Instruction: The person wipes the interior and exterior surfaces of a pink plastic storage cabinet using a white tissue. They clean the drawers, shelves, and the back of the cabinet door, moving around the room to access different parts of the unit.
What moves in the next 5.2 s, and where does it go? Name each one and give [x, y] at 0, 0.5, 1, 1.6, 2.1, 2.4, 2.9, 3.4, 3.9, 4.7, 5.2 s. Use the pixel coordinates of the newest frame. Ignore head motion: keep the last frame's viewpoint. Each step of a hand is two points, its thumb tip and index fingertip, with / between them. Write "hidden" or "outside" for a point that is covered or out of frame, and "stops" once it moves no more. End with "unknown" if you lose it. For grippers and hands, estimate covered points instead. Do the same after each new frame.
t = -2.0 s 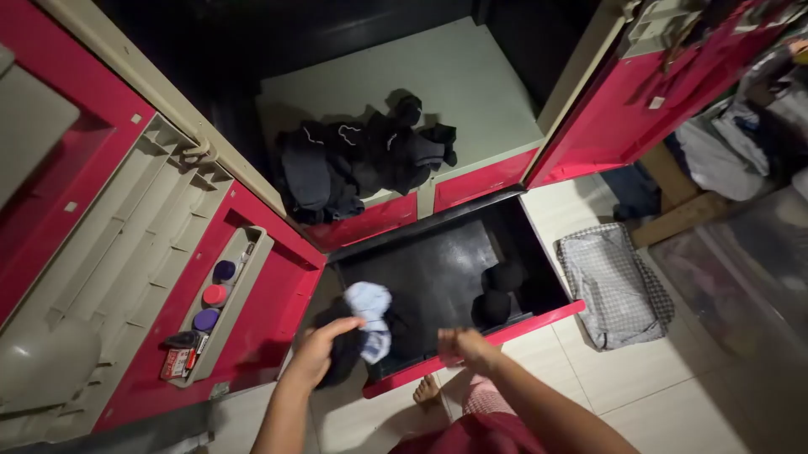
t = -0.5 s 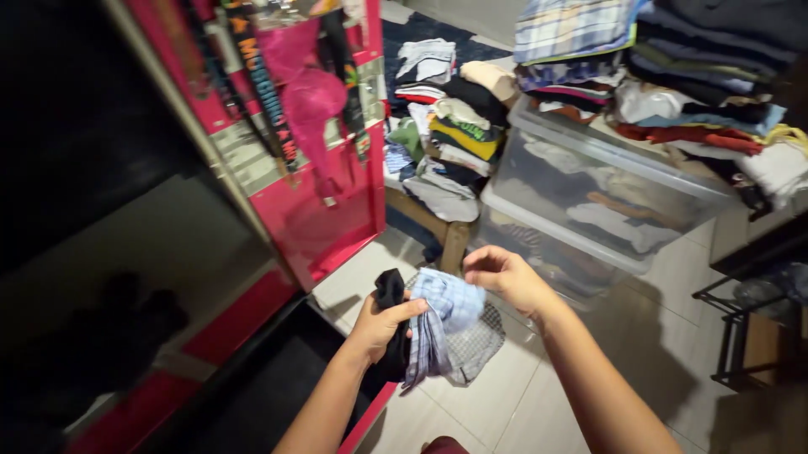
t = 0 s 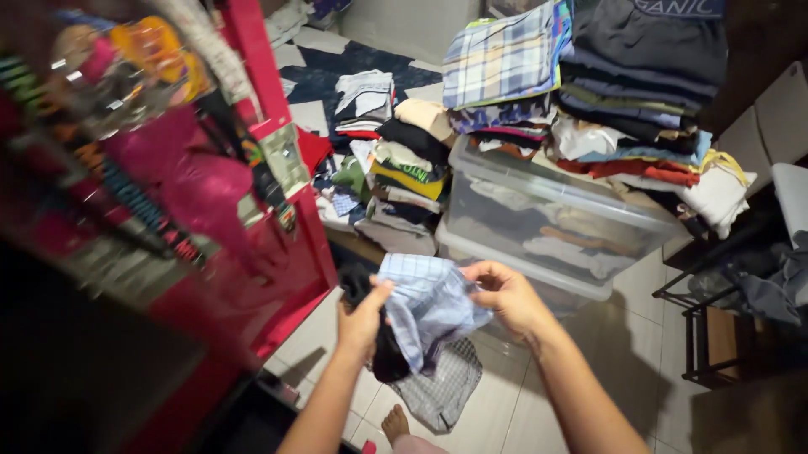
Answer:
light blue plaid cloth: [424, 303] [418, 152] [468, 41] [463, 52] hidden hidden hidden hidden hidden hidden hidden
black sock: [377, 328] [365, 207] [378, 191] [335, 309] outside outside outside outside outside outside outside
left hand: [395, 285]/[390, 282] [373, 166]/[369, 170] [381, 156]/[382, 155] [288, 288]/[285, 298] outside outside outside outside outside outside outside
right hand: [470, 303]/[460, 282] [444, 158]/[416, 129] [506, 36]/[510, 2] [330, 288]/[330, 293] outside outside outside outside outside outside outside

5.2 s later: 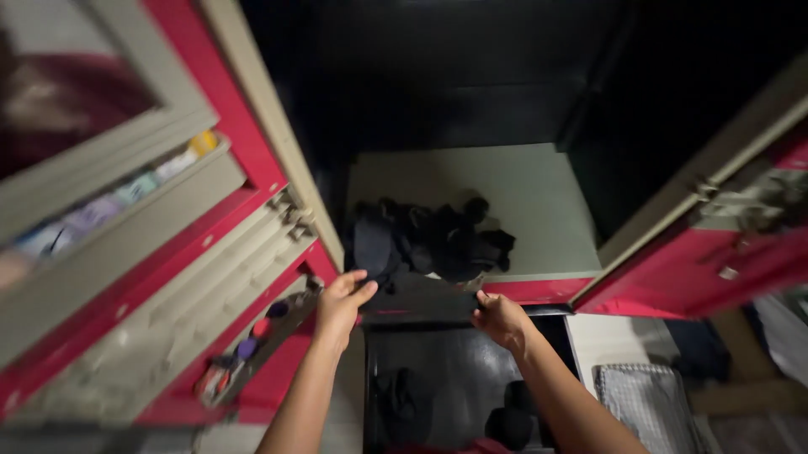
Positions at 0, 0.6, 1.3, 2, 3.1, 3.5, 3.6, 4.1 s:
black sock: [419, 301] [382, 251] hidden hidden hidden hidden hidden hidden
left hand: [370, 284]/[364, 272] [401, 285]/[397, 265] outside outside unknown
right hand: [481, 289]/[483, 290] [465, 295]/[469, 286] outside unknown

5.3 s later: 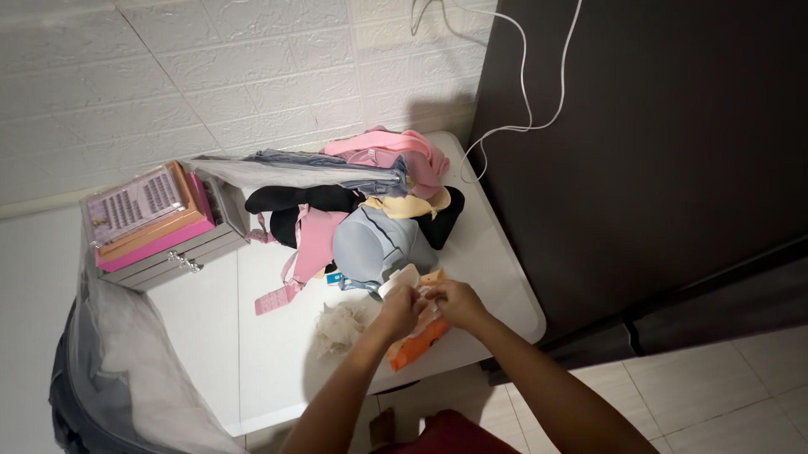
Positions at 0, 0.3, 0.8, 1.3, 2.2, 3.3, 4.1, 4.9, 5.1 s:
orange pack of wet wipes: [418, 324] [420, 329] [420, 323] [328, 321] [290, 317] [182, 390] [182, 390] hidden hidden
bunch of white wipes: hidden hidden hidden hidden hidden [278, 310] outside outside outside
left hand: [423, 305]/[416, 306] [420, 306]/[415, 300] [417, 317]/[414, 301] [330, 308]/[327, 307] [320, 315]/[309, 303] [271, 315]/[272, 310] outside outside outside
right hand: [437, 300]/[429, 296] [437, 311]/[429, 300] [428, 307]/[428, 306] [357, 296]/[348, 295] [330, 298]/[330, 292] [295, 290]/[280, 274] [143, 430]/outside outside outside

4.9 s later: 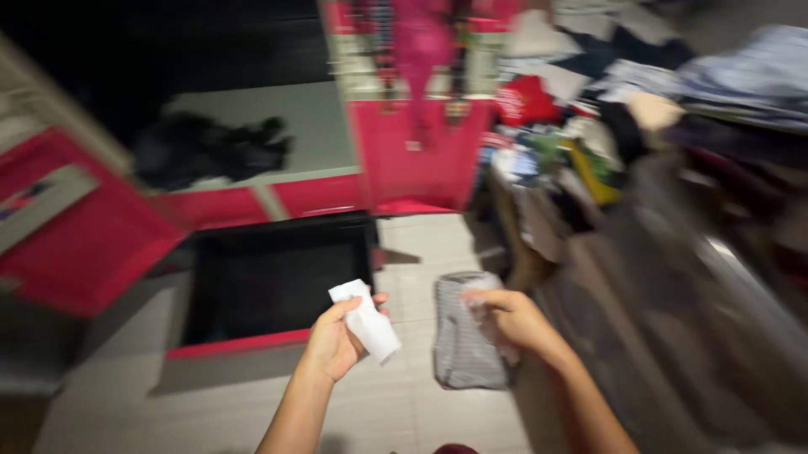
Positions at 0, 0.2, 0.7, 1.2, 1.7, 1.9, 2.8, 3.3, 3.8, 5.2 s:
bunch of white wipes: [366, 320] [293, 316] [187, 284] [166, 278] [80, 302] [16, 302] outside outside outside outside
single white wipe: [485, 303] [345, 292] [226, 283] [205, 263] [115, 276] [60, 291] [5, 263] outside outside [16, 120]
left hand: [355, 303]/[368, 297] [283, 288]/[301, 289] [173, 270]/[191, 267] [150, 262]/[166, 260] [67, 294]/[79, 287] [11, 288]/[23, 283] outside outside outside outside
right hand: [501, 310]/[477, 299] [348, 297]/[336, 297] [194, 267]/[200, 270] [174, 264]/[186, 260] [93, 268]/[95, 269] [32, 285]/[43, 282] [9, 234]/[7, 243] outside outside [24, 133]/[16, 123]

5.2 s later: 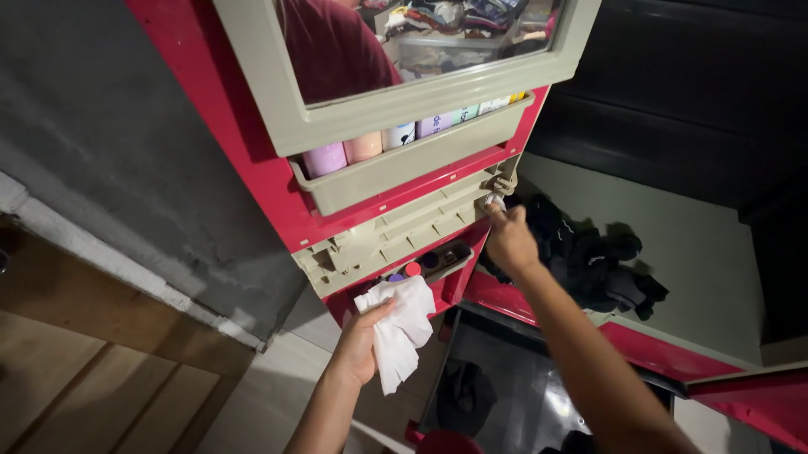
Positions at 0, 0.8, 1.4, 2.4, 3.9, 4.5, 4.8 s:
bunch of white wipes: [399, 327] [344, 353] [301, 343] [309, 324] [316, 377] [334, 372] [345, 353]
single white wipe: [495, 204] [431, 236] [384, 262] [362, 278] [320, 289] [334, 300] [389, 248]
left hand: [391, 298]/[404, 290] [328, 328]/[349, 319] [272, 321]/[294, 306] [289, 298]/[313, 285] [285, 352]/[308, 337] [303, 346]/[325, 333] [318, 330]/[338, 319]
right hand: [494, 223]/[491, 206] [416, 262]/[409, 253] [375, 284]/[371, 270] [353, 306]/[355, 282] [318, 300]/[321, 285] [360, 306]/[357, 293] [407, 259]/[411, 244]

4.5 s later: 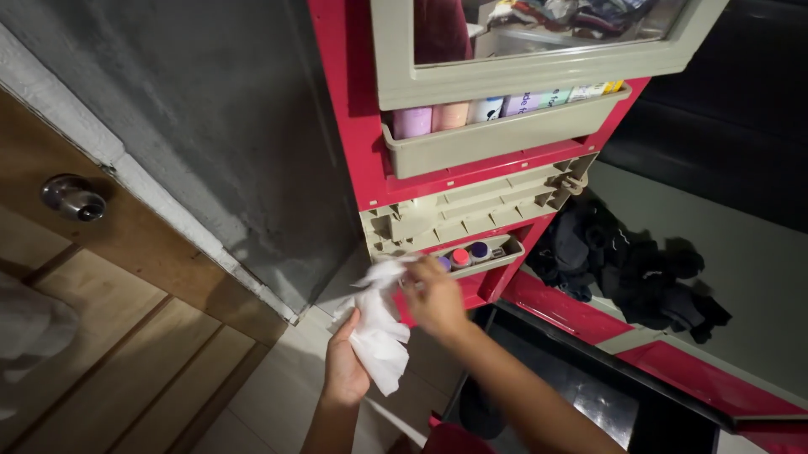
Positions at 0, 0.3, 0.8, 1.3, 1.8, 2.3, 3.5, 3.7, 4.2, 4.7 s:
bunch of white wipes: [379, 340] [391, 324] [408, 331] [416, 323] [427, 317] [433, 323] [405, 330] [406, 330] [406, 334] [412, 339]
single white wipe: [388, 271] [445, 228] [501, 207] [534, 213] [571, 199] [562, 197] [440, 223] [485, 204] [429, 214] [479, 161]
left hand: [353, 311]/[373, 302] [368, 298]/[385, 291] [388, 299]/[403, 292] [396, 296]/[412, 290] [411, 287]/[425, 280] [418, 291]/[431, 283] [385, 298]/[400, 293] [386, 297]/[402, 292] [385, 304]/[403, 298] [392, 305]/[412, 302]
right hand: [412, 280]/[411, 268] [462, 240]/[468, 227] [485, 220]/[503, 200] [534, 222]/[544, 212] [579, 197]/[584, 201] [574, 187]/[579, 186] [458, 222]/[457, 201] [472, 211]/[476, 194] [437, 215]/[437, 200] [428, 195]/[442, 150]

